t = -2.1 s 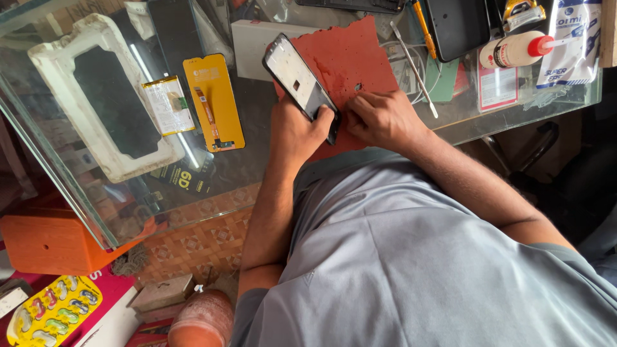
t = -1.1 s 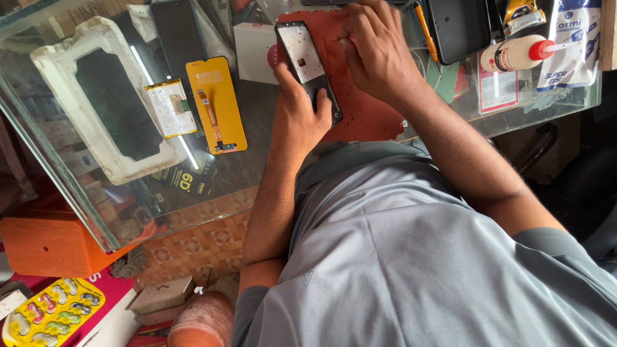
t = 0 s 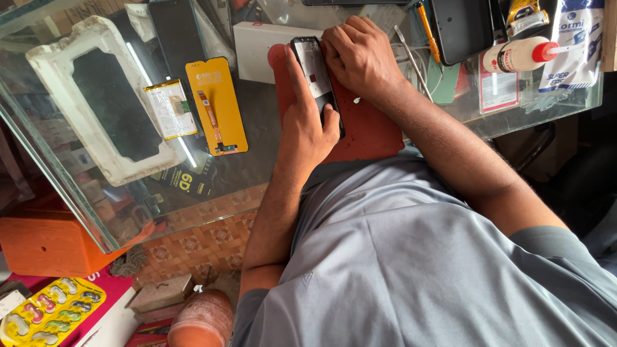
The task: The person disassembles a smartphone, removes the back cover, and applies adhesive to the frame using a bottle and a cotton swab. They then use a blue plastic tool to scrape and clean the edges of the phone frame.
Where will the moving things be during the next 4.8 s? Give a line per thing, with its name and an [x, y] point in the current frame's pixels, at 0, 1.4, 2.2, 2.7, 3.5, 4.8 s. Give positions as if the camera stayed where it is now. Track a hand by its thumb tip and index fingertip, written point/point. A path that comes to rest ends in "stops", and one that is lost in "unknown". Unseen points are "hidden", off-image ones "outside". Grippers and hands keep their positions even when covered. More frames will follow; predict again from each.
right hand: [326, 47]/[329, 41] [360, 140]/[360, 134] [335, 51]/[337, 49] [337, 48]/[338, 46] [335, 51]/[335, 46] [331, 46]/[337, 46]

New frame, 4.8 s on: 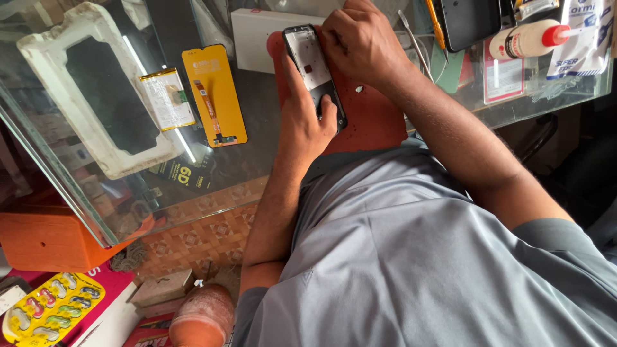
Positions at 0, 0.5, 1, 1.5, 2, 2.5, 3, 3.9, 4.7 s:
black and silver phone frame: [314, 79] [313, 79] [313, 77] [310, 76] [306, 77] [315, 87] [314, 87] [309, 78] [308, 67]
left hand: [324, 98]/[285, 50] [325, 97]/[282, 49] [323, 97]/[279, 48] [321, 93]/[279, 50] [325, 96]/[285, 77] [334, 104]/[298, 96] [333, 104]/[296, 94] [330, 96]/[288, 80] [324, 82]/[280, 51]
right hand: [327, 34]/[333, 34] [305, 27]/[299, 25] [324, 34]/[326, 32] [335, 73]/[343, 69] [359, 106]/[365, 104] [367, 122]/[368, 117] [364, 117]/[367, 113] [362, 101]/[369, 97] [314, 29]/[319, 22]

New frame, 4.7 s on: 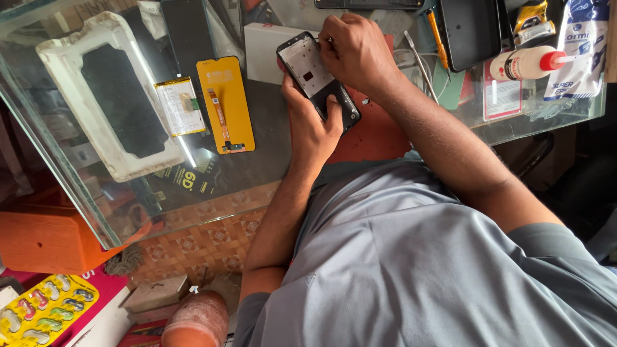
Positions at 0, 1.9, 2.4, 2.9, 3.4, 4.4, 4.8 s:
black and silver phone frame: [318, 82] [307, 126] [316, 123] stops
blue-handled scraping tool: hidden hidden hidden [539, 15] [366, 83] [342, 82] [338, 92]
left hand: [333, 96]/[293, 66] [293, 103]/[285, 100] [307, 95]/[295, 93] [309, 89]/[299, 88] [309, 86]/[296, 78] stops
right hand: [326, 45]/[330, 40] [508, 63]/[510, 58] unknown

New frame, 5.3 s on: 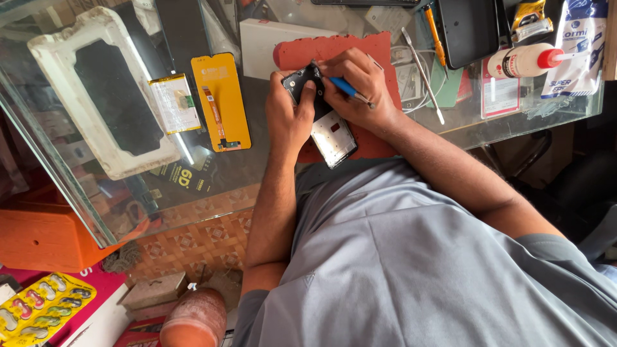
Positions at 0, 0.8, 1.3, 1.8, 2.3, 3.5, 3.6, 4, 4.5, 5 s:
blue-handled scraping tool: [344, 87] [351, 87] [353, 96] [366, 110] [378, 125] [391, 158] [383, 139] [350, 80] stops
right hand: [326, 80]/[327, 73] [332, 82]/[329, 72] [337, 92]/[332, 81] [343, 104]/[342, 96] [355, 121]/[357, 115] [370, 156]/[369, 148] [361, 135]/[359, 127] [329, 79]/[329, 68] [331, 77]/[335, 69] [332, 73]/[336, 67]

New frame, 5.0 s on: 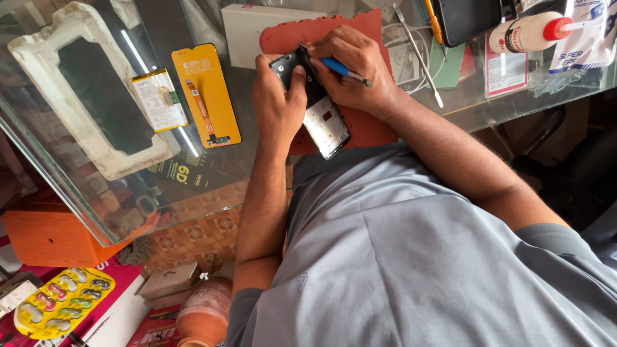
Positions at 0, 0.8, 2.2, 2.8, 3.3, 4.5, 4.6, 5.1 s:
black and silver phone frame: [311, 105] [309, 104] [287, 101] [290, 108] stops
blue-handled scraping tool: [336, 67] [344, 70] [357, 86] [358, 87] [356, 93] [357, 98] [365, 110] [365, 101]
left hand: [299, 69]/[286, 62] [296, 65]/[283, 60] [278, 93]/[255, 100] [278, 103]/[259, 115] [281, 105]/[260, 118] [284, 106]/[257, 87] stops
right hand: [315, 62]/[317, 55] [319, 73]/[320, 63] [342, 84]/[346, 78] [341, 83]/[342, 76] [337, 89]/[336, 81] [338, 95]/[333, 83] [348, 110]/[344, 97] [348, 103]/[348, 91]

